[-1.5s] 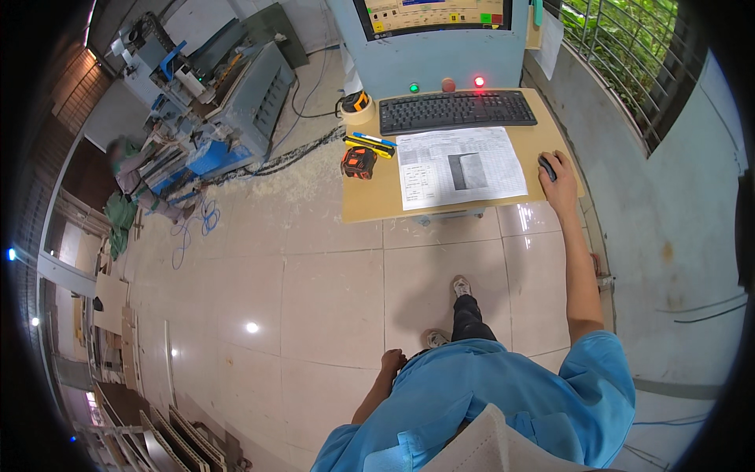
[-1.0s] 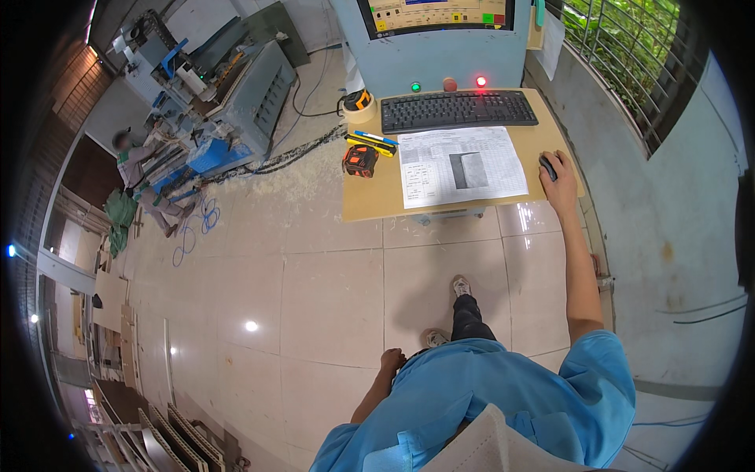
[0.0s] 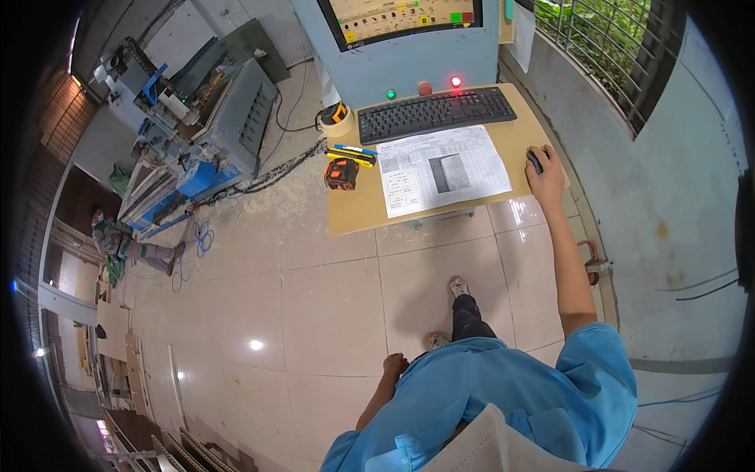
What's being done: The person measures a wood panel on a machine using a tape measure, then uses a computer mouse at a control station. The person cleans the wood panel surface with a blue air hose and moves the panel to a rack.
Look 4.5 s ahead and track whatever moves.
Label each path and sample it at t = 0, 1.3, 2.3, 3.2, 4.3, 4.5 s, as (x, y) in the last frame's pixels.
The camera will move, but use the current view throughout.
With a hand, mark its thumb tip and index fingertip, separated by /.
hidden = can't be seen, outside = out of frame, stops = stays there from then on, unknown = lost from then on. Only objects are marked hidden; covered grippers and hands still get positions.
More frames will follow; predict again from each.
left hand: (402, 353)/(403, 355) (409, 351)/(411, 352) (407, 351)/(411, 352) (405, 357)/(406, 353) (351, 175)/(319, 161) (349, 173)/(325, 167)
right hand: (531, 164)/(534, 148) (535, 158)/(537, 143) (535, 158)/(536, 143) (531, 164)/(534, 147) (567, 156)/(574, 146) (581, 230)/(579, 228)

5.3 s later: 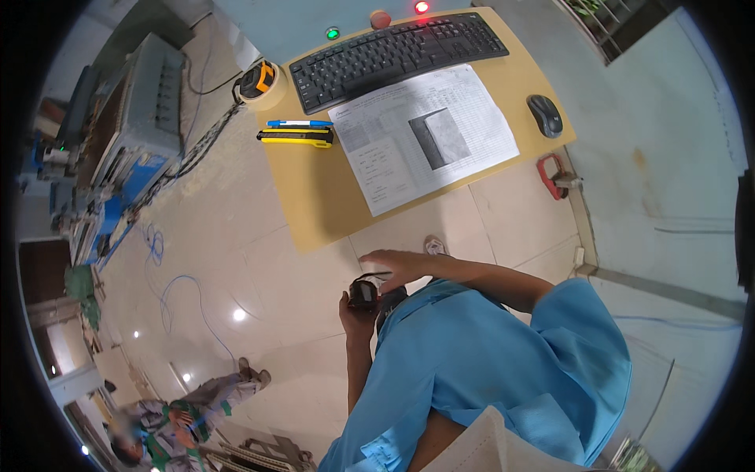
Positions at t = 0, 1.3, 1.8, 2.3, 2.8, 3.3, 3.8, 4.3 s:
black and orange tape measure: (363, 295) (315, 244) (243, 183) (199, 97) (167, 61) (145, 54) (127, 79) (133, 63)
left hand: (344, 293)/(358, 284) (288, 247)/(292, 248) (176, 177)/(181, 178) (134, 170)/(136, 169) (145, 145)/(151, 146) (153, 118)/(158, 120) (169, 100)/(173, 99) (152, 90)/(156, 91)
right hand: (382, 293)/(360, 260) (304, 250)/(309, 245) (236, 187)/(244, 185) (195, 105)/(198, 106) (164, 68)/(168, 66) (145, 57)/(147, 57) (127, 81)/(129, 84) (136, 62)/(133, 69)

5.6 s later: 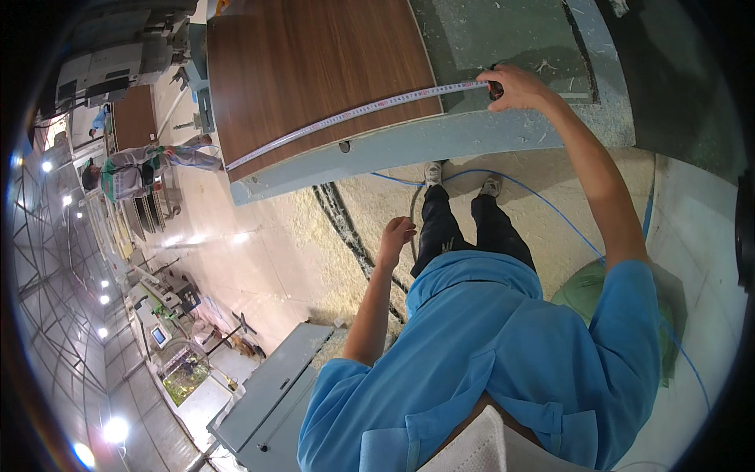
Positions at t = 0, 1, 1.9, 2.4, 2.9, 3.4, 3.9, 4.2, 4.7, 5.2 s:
black and orange tape measure: (495, 88) (477, 217) (426, 131) outside outside (423, 116) (432, 142) stops
left hand: (406, 219)/(410, 218) (456, 142)/(463, 153) (331, 8)/(328, 3) (331, 23)/(328, 11) (332, 23)/(330, 12) (333, 18)/(330, 7) stops
right hand: (496, 109)/(483, 81) (464, 204)/(467, 200) (403, 131)/(418, 134) outside outside (401, 107)/(426, 106) (409, 136)/(438, 131) stops

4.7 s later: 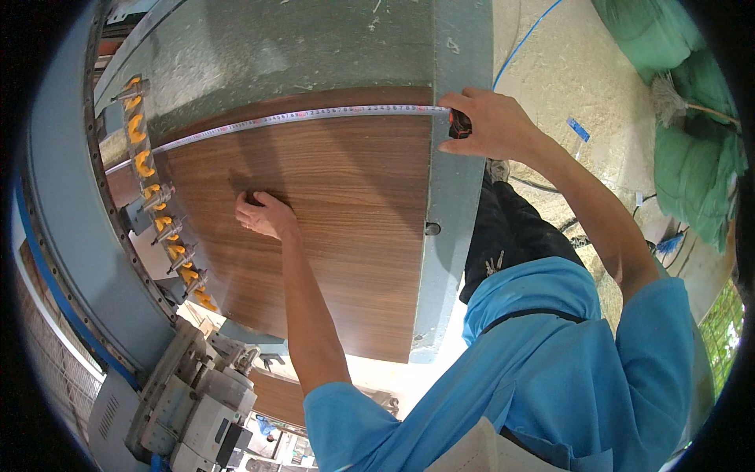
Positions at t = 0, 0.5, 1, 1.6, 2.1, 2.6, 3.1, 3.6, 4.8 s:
black and orange tape measure: (460, 123) (461, 121) (486, 117) (493, 106) (507, 102) (502, 103) (496, 108) (495, 110) (500, 114)
left hand: (256, 194)/(244, 196) (258, 193)/(244, 194) (257, 194)/(238, 183) (254, 196)/(236, 183) (254, 197)/(235, 186) (251, 195)/(233, 180) stops
right hand: (449, 146)/(446, 105) (451, 146)/(447, 105) (477, 139)/(471, 106) (486, 126)/(474, 99) (493, 127)/(483, 98) (491, 125)/(486, 88) (485, 129)/(480, 91) (483, 130)/(480, 90) (492, 128)/(485, 91)

